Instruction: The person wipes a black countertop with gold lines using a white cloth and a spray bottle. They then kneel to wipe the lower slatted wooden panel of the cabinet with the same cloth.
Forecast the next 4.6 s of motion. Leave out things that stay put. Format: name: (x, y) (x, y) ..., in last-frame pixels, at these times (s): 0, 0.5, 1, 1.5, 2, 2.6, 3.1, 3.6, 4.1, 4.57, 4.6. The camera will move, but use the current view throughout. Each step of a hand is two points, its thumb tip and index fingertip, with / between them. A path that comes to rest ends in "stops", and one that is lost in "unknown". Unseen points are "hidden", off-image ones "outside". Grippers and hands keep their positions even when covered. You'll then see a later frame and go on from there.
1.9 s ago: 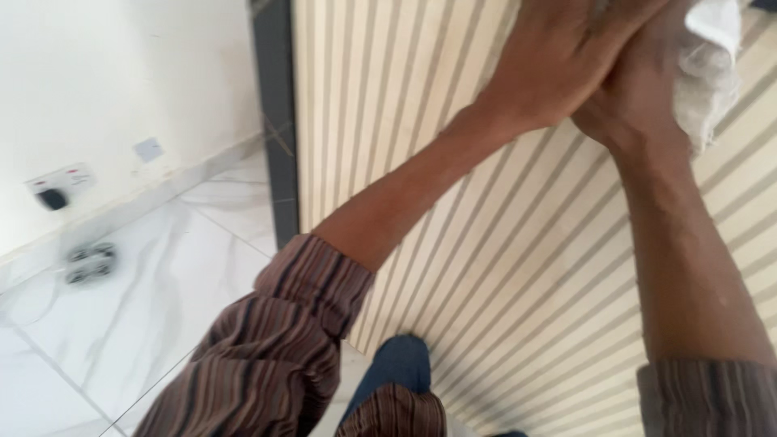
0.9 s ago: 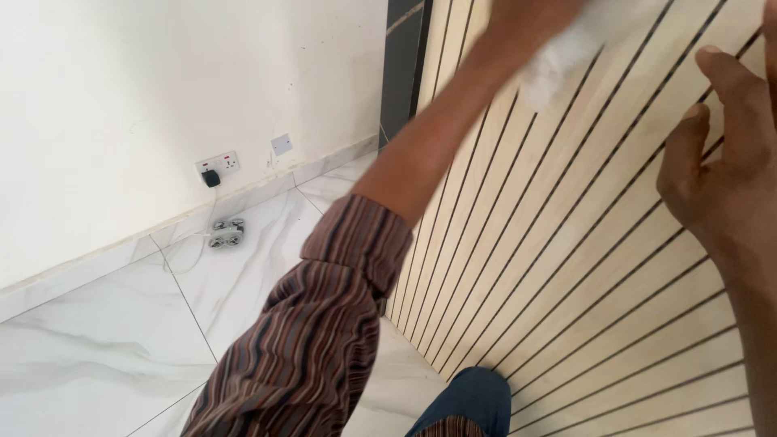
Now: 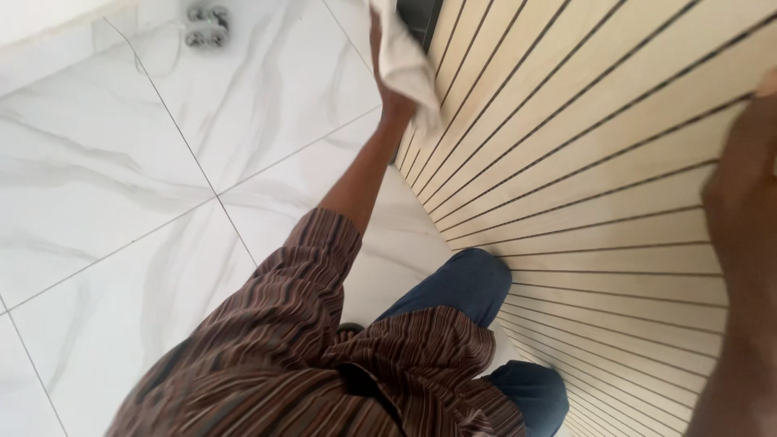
white cloth: (407, 67) (382, 182) (397, 148) (477, 36) outside outside outside outside hidden outside outside
left hand: (414, 91)/(417, 89) (363, 151)/(365, 153) (390, 143)/(378, 125) (496, 52)/(467, 7) outside outside outside outside outside outside outside

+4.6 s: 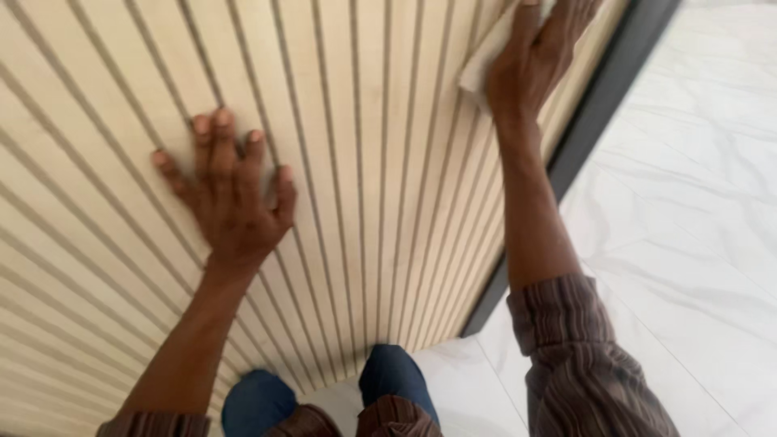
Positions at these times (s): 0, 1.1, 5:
white cloth: (489, 58) (78, 58) (311, 207)
left hand: (287, 163)/(262, 129) outside (215, 300)/(267, 299)
right hand: (536, 6)/outside outside (343, 233)/(307, 215)

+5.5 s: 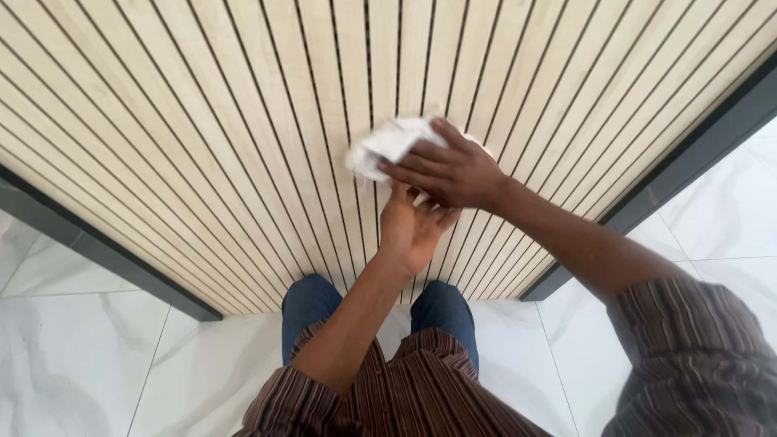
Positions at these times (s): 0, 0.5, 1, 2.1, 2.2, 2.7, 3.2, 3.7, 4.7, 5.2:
white cloth: (401, 148) (547, 27) (661, 7) outside outside (588, 38) outside outside (545, 47) (378, 127)
left hand: (397, 175)/(423, 183) (454, 132)/(435, 102) (508, 16)/outside outside (511, 12)/outside (173, 27)/outside (118, 28)/outside (93, 43)/outside (189, 55)/(115, 4) (269, 125)/(227, 65)
right hand: (420, 157)/(392, 148) (536, 3)/outside (603, 50)/(660, 22) outside (500, 11)/outside (545, 43)/(597, 16) (384, 7)/outside outside (492, 78)/(550, 53) (355, 169)/(369, 135)

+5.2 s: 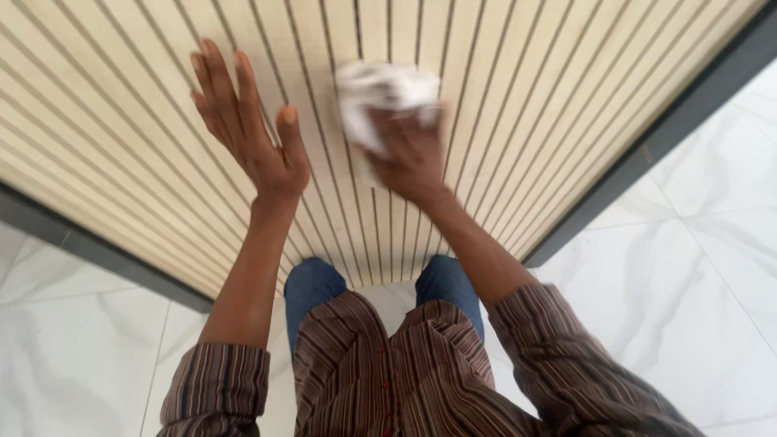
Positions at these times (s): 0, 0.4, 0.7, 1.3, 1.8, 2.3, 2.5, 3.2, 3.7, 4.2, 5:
white cloth: (386, 103) (556, 161) (510, 119) (499, 227) (484, 248) (508, 167) (510, 190) (524, 156) (527, 218) (457, 205) (444, 188)
left hand: (290, 114)/(244, 57) (481, 174)/(488, 138) (458, 175)/(474, 150) (445, 175)/(462, 159) (434, 214)/(429, 187) (430, 216)/(429, 187) (434, 214)/(433, 186) (441, 211)/(440, 187) (396, 207)/(378, 189) (391, 213)/(373, 194) (391, 217)/(373, 199)
right hand: (366, 147)/(379, 113) (551, 122)/(581, 121) (546, 112)/(582, 95) (503, 220)/(510, 223) (493, 241)/(496, 248) (501, 178)/(525, 167) (487, 205)/(506, 195) (507, 165)/(531, 162) (532, 203)/(536, 206) (461, 221)/(451, 219) (450, 205)/(431, 204)

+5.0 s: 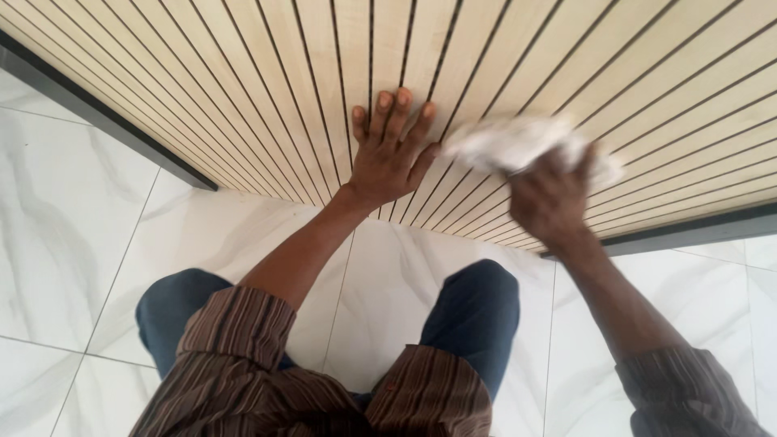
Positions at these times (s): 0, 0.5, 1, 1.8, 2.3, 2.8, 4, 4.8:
white cloth: (528, 146) (446, 143) (360, 93) (319, 66) (237, 61) outside (224, 82) (283, 117)
left hand: (437, 146)/(430, 107) (321, 124)/(283, 95) (232, 94)/(244, 114) (204, 99)/(237, 108) (211, 103)/(247, 99) (213, 114)/(241, 111) (246, 85)/(229, 77) (275, 102)/(278, 116)
right hand: (519, 171)/(498, 157) (445, 160)/(424, 157) (367, 119)/(340, 109) (329, 95)/(279, 78) (233, 99)/(194, 81) outside (403, 68)/(378, 42) (401, 63)/(374, 32)

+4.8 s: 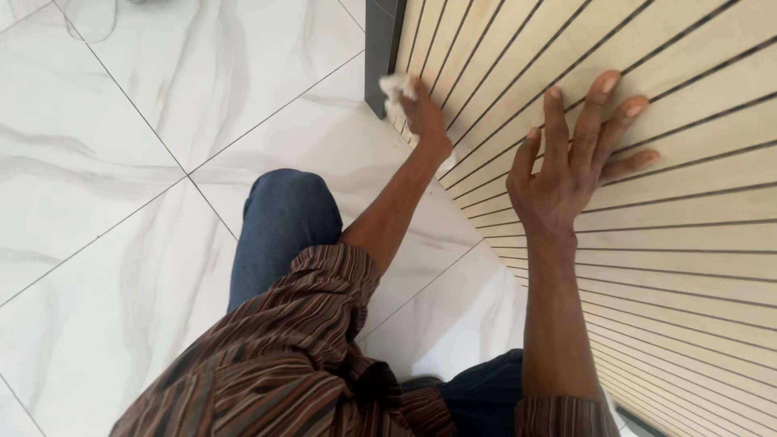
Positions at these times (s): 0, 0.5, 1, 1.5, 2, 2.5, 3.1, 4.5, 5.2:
white cloth: (403, 100) (466, 67) (413, 135) (554, 106) (434, 151) (570, 140) (453, 185) (523, 218) (556, 242)
left hand: (410, 85)/(399, 95) (485, 66)/(472, 39) (405, 114)/(403, 118) (565, 150)/(567, 142) (432, 133)/(431, 134) (558, 185)/(556, 145) (442, 161)/(448, 165) (546, 265)/(548, 239) (548, 273)/(548, 235)
right hand: (549, 139)/(552, 101) (550, 177)/(532, 153) (539, 170)/(523, 154) (559, 170)/(575, 154) (549, 169)/(553, 159) (602, 200)/(606, 175) (601, 191)/(600, 174) (720, 280)/(704, 246) (697, 262)/(684, 236)

